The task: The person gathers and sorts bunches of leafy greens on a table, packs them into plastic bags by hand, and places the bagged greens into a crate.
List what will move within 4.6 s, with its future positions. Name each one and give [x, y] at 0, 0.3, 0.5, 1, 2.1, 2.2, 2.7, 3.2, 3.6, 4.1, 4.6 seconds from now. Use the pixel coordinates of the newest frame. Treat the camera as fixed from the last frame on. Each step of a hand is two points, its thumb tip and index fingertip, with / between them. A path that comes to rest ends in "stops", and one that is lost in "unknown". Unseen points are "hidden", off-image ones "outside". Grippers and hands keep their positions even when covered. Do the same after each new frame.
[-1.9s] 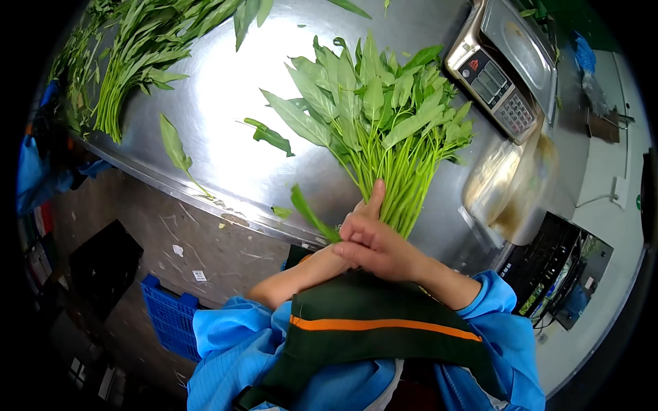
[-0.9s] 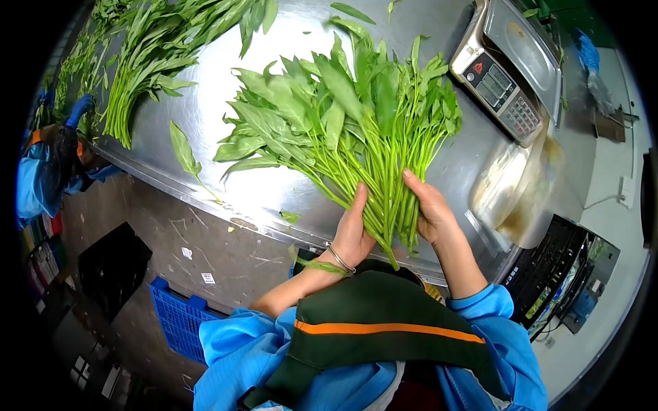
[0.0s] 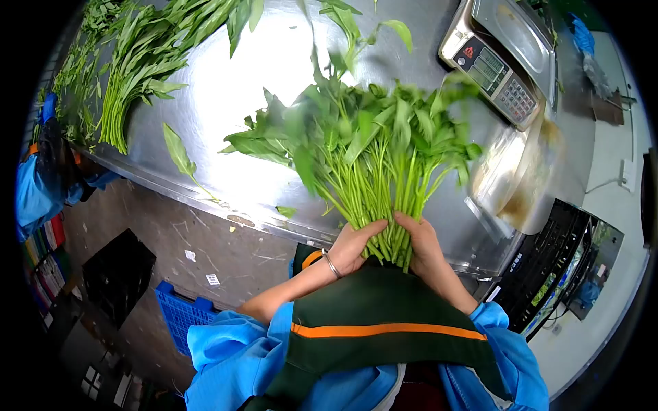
bunch of water spinach: [375, 159] [370, 151] [370, 150] [384, 146] [410, 110] [408, 110] [439, 128] [437, 153] [439, 157] [450, 174] [460, 189]
left hand: [384, 223]/[388, 211] [396, 238]/[398, 218] [393, 238]/[404, 221] [419, 267]/[423, 221] [393, 191]/[395, 169] [391, 200]/[397, 175] [332, 119]/[370, 113] [326, 84]/[380, 88] [327, 86]/[377, 92] [360, 99]/[399, 103] [311, 148]/[397, 125]
right hand: [397, 216]/[393, 207] [387, 213]/[387, 199] [389, 222]/[393, 195] [410, 238]/[430, 192] [399, 180]/[410, 159] [396, 183]/[407, 160] [450, 230]/[456, 203] [453, 237]/[458, 218] [453, 239]/[458, 221] [462, 233]/[471, 216] [480, 231]/[490, 214]

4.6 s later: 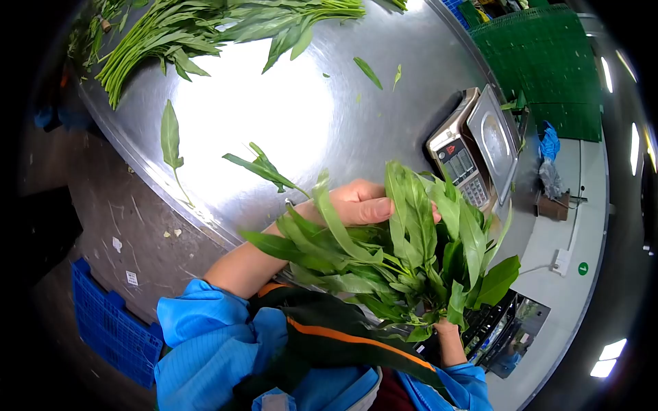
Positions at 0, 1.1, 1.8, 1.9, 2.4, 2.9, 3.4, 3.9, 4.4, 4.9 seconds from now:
bunch of water spinach: [416, 257] [466, 266] [477, 286] [479, 287] [487, 299] [470, 291] [470, 290] [481, 285] [508, 295] [471, 296]
single stalk with broad leaves: hidden hidden hidden hidden hidden hidden hidden [409, 255] [301, 142] [262, 119]
left hand: [395, 212]/[427, 208] [239, 149]/[228, 137] [346, 161]/[357, 156] [373, 178]/[387, 170] [430, 236]/[437, 226] [315, 145]/[316, 134] [408, 182]/[415, 174] [371, 240]/[393, 216] [254, 120]/[261, 107] [305, 116]/[306, 105]
right hand: [427, 291]/[437, 280] [456, 304]/[467, 293] [463, 306]/[475, 295] [464, 307]/[476, 295] [466, 311]/[480, 300] [466, 313]/[481, 301] [468, 316]/[485, 304] [473, 316]/[490, 304] [474, 320]/[493, 307] [487, 305]/[509, 291]

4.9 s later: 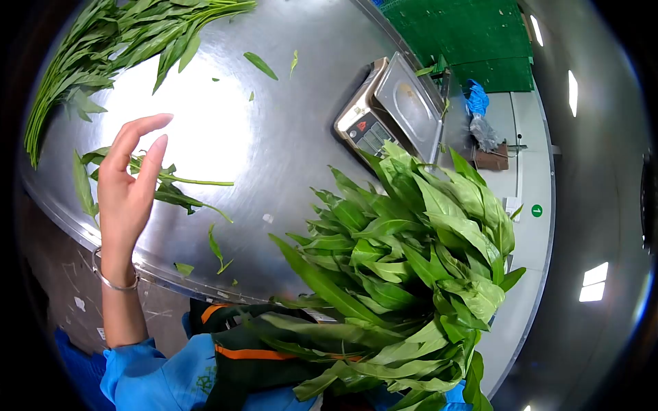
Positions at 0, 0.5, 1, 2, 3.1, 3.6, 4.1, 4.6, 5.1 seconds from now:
bunch of water spinach: [416, 272] [343, 129] [249, 188] [244, 191] [249, 194] [247, 194] [244, 194] [237, 193] [244, 195]
leafy sprig with thick stems: hidden hidden hidden hidden hidden [384, 190] [137, 143] stops
left hand: [162, 142]/[166, 128] [328, 246]/[325, 216] [270, 254]/[279, 245] [271, 260]/[277, 246] [267, 257]/[274, 248] [262, 248]/[274, 246] [269, 254]/[274, 246] [276, 260]/[282, 249] [276, 261]/[283, 252]
right hand: [437, 276]/[456, 259] [350, 230]/[363, 189] [290, 264]/[294, 243] [289, 193]/[291, 176] [276, 226]/[285, 221] [371, 235]/[357, 221] [261, 196]/[259, 187] [248, 112]/[255, 114] [264, 110]/[268, 96]

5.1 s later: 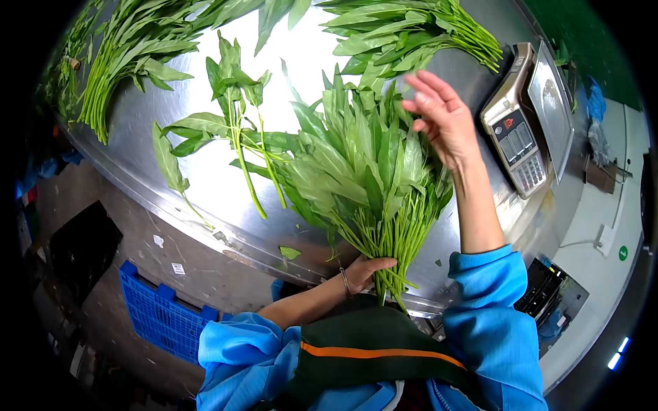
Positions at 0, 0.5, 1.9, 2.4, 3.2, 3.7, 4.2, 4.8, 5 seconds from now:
bunch of water spinach: [370, 180] [371, 182] [371, 185] [367, 180] [371, 181] [372, 182] [391, 173] [374, 186] [383, 188]
left hand: [393, 263]/[402, 251] [393, 262]/[401, 250] [394, 262]/[400, 249] [394, 263]/[401, 249] [396, 266]/[402, 253] [395, 266]/[401, 252] [395, 266]/[401, 253] [402, 269]/[408, 257] [409, 273]/[416, 260]
right hand: [419, 96]/[419, 75] [379, 109]/[398, 98] [317, 140]/[327, 114] [334, 93]/[339, 76] [343, 151]/[355, 135] [365, 142]/[368, 139] [280, 200]/[262, 151] [413, 107]/[417, 104] [438, 112]/[432, 105]

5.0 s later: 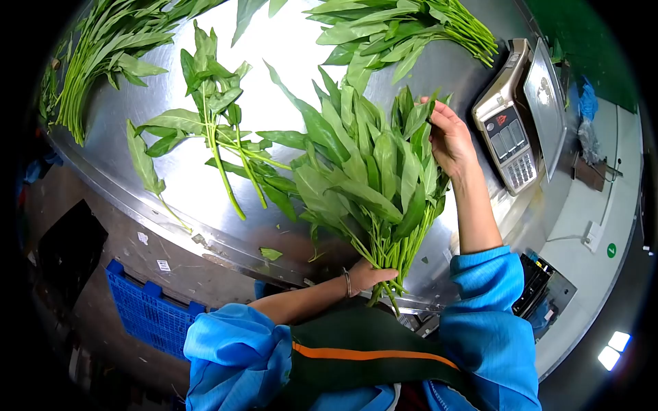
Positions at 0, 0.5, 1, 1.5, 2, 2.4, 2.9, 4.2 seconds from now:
right hand: [429, 107]/[422, 100] [405, 143]/[405, 133] [411, 143]/[410, 140] [416, 128]/[413, 124] [337, 96]/[334, 76] [354, 157]/[370, 146] [347, 148]/[359, 144] [343, 178]/[355, 166]

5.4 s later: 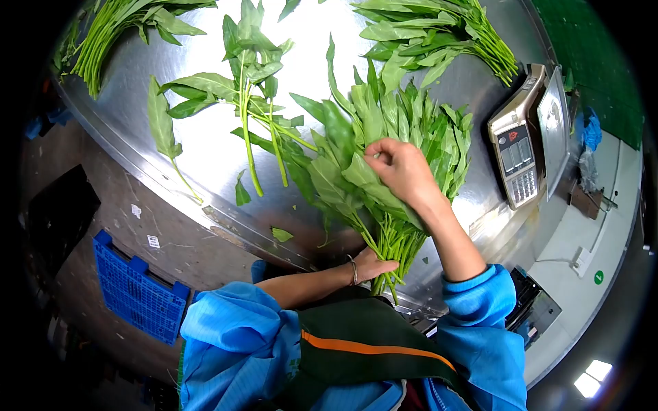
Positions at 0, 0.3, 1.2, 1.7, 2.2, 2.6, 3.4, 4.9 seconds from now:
bunch of water spinach: [380, 180] [382, 181] [379, 178] [378, 177] [380, 176] [383, 177] [379, 177] [407, 195]
left hand: [398, 265]/[403, 254] [398, 264]/[403, 255] [396, 266]/[402, 254] [396, 266]/[400, 254] [395, 266]/[401, 253] [397, 266]/[402, 254] [396, 265]/[402, 253] [415, 271]/[414, 253]
right hand: [369, 162]/[374, 159] [374, 159]/[377, 156] [413, 90]/[425, 90] [429, 83]/[434, 79] [455, 116]/[455, 106] [468, 122]/[468, 117] [440, 93]/[444, 77] [417, 256]/[414, 243]

